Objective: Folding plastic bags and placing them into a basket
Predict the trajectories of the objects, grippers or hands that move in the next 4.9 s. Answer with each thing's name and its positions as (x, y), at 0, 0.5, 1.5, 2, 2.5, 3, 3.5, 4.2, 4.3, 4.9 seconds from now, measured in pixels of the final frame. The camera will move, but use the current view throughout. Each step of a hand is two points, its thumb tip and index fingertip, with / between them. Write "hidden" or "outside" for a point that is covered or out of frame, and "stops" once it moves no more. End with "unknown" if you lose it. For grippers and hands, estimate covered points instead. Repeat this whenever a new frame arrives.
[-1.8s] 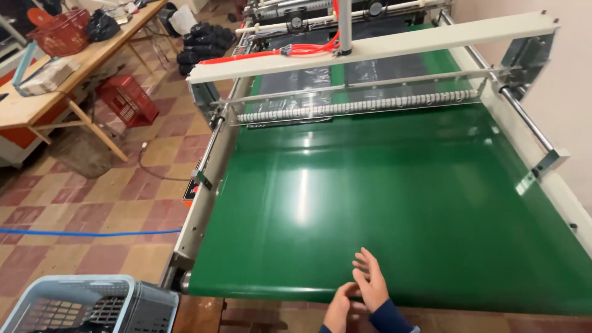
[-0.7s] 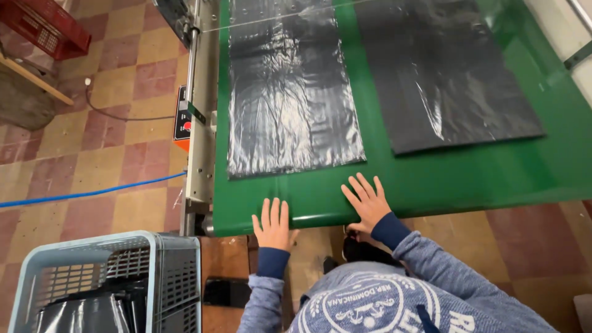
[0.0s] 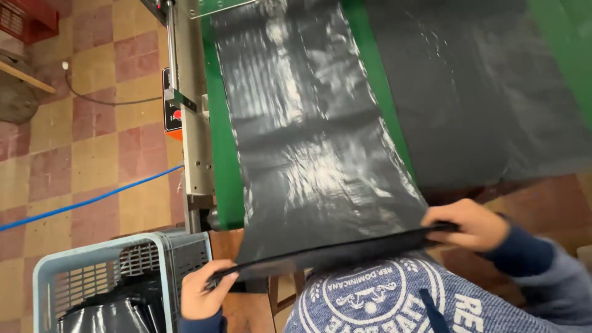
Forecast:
narrow black plastic bag stack: (310, 153) (305, 130) (314, 105) (314, 146) (329, 166) (348, 165) (359, 170) (299, 173) stops
wide black plastic bag stack: (472, 97) (472, 97) (472, 97) (472, 97) (472, 97) (472, 97) (472, 97) (427, 121) (430, 113) (568, 169)
left hand: (236, 271)/(234, 264) (199, 118)/(221, 115) (274, 104)/(289, 98) (214, 145)/(236, 143) (318, 163)/(304, 139) (323, 233)/(311, 230) (315, 167)/(307, 173) (389, 236)/(372, 225) (391, 233)/(385, 228) (429, 227)/(461, 205)
right hand: (427, 235)/(425, 233) (358, 32)/(360, 24) (340, 29)/(337, 25) (392, 164)/(385, 161) (312, 154)/(317, 125) (332, 236)/(322, 213) (388, 189)/(386, 186) (517, 202)/(527, 192) (525, 200)/(537, 199) outside

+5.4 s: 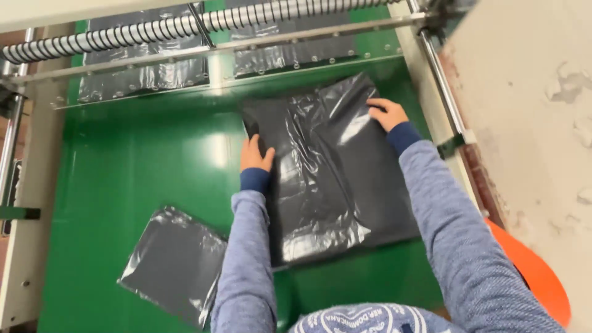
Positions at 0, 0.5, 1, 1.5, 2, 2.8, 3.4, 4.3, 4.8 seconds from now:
wide black plastic bag stack: (328, 171) (329, 150) (330, 154) (324, 214) (308, 240) (350, 256) (342, 295) outside outside
left hand: (272, 148)/(257, 133) (347, 155)/(333, 127) (346, 156)/(339, 146) (228, 177)/(254, 181) (279, 292)/(273, 270) (313, 251)/(304, 256) (311, 328)/(293, 321) (205, 315)/(198, 303) outside
right hand: (369, 110)/(368, 100) (359, 79)/(393, 64) (361, 78)/(382, 67) (390, 228)/(388, 224) (369, 276)/(356, 246) (392, 265)/(387, 264) (371, 273)/(373, 264) (272, 309)/(273, 279) outside

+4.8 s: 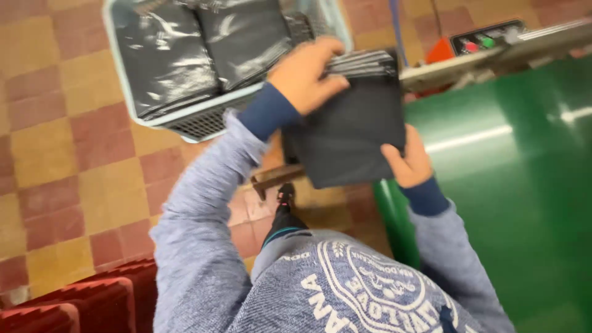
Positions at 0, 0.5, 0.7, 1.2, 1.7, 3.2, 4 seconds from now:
wide black plastic bag stack: (350, 120) (200, 105) (177, 124) (190, 153) (218, 89) hidden hidden
narrow black plastic bag stack: hidden hidden hidden hidden hidden (548, 92) (503, 157)
left hand: (342, 83)/(342, 54) (198, 51)/(174, 64) (171, 76)/(155, 79) (161, 97)/(149, 104) (272, 107)/(277, 87) (395, 131)/(430, 110) (502, 91)/(498, 80)
right hand: (387, 144)/(397, 123) (231, 123)/(230, 101) (208, 159)/(204, 134) (200, 241)/(184, 222) (385, 193)/(381, 183) (450, 188)/(493, 173) (591, 242)/outside

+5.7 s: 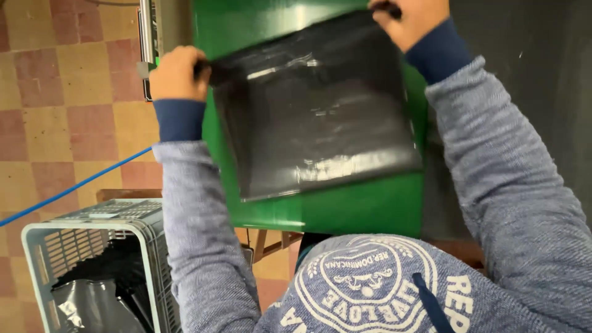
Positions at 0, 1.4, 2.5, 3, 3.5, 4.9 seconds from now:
narrow black plastic bag stack: (316, 111) (363, 154) (410, 175) stops
wide black plastic bag stack: (527, 102) (527, 102) (527, 102) outside outside outside
left hand: (207, 72)/(204, 65) (304, 217)/(297, 216) (404, 262)/(397, 252) (472, 283)/(464, 287) (481, 114)/(502, 110) (467, 72)/(478, 70)

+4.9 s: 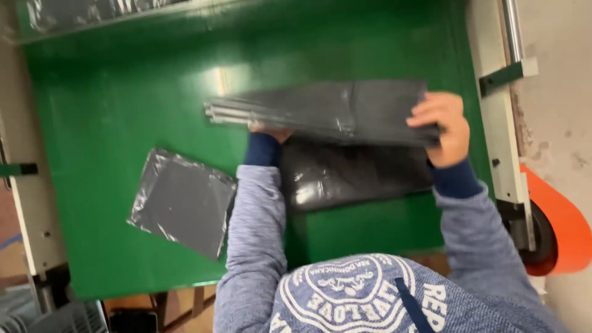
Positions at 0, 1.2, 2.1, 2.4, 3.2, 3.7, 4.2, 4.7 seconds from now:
wide black plastic bag stack: (338, 134) (317, 191) (356, 221) (358, 200) (212, 237) (232, 228) (176, 286) outside
left hand: (258, 108)/(280, 106) (308, 237)/(308, 236) (345, 251)/(340, 248) (313, 190)/(307, 198) (160, 237)/(140, 238) (188, 228)/(173, 220) outside outside
right hand: (405, 139)/(408, 124) (313, 247)/(307, 231) (364, 276)/(356, 265) (392, 220)/(387, 218) (253, 246)/(258, 234) (263, 244)/(262, 233) (187, 291)/(183, 275) outside

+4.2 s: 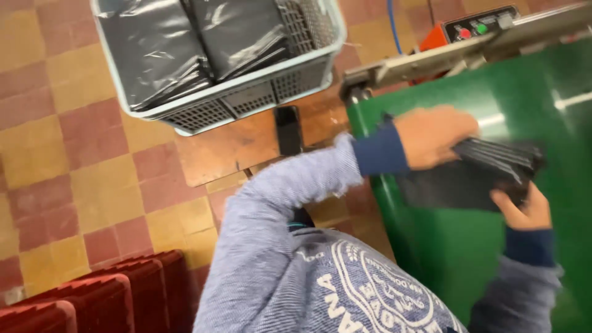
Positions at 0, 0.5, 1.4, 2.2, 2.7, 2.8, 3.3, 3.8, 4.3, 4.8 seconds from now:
wide black plastic bag stack: (472, 171) (281, 54) outside stops
narrow black plastic bag stack: hidden hidden hidden (527, 136) (517, 149) (524, 169) (548, 207) (542, 180) (553, 195) (519, 207)
left hand: (465, 151)/(474, 135) (280, 3)/outside (264, 62)/(253, 40) (415, 185)/(410, 190) (377, 193)/(383, 182) (383, 196)/(386, 189) (513, 200)/(507, 192) (486, 159)/(471, 134) (469, 180)/(466, 164) (548, 259)/(569, 245)
right hand: (496, 191)/(505, 179) (321, 81)/(328, 67) (301, 191)/(301, 168) (474, 295)/(472, 288) outside outside (477, 287)/(481, 272) (534, 250)/(528, 251) (547, 284)/(554, 291) outside

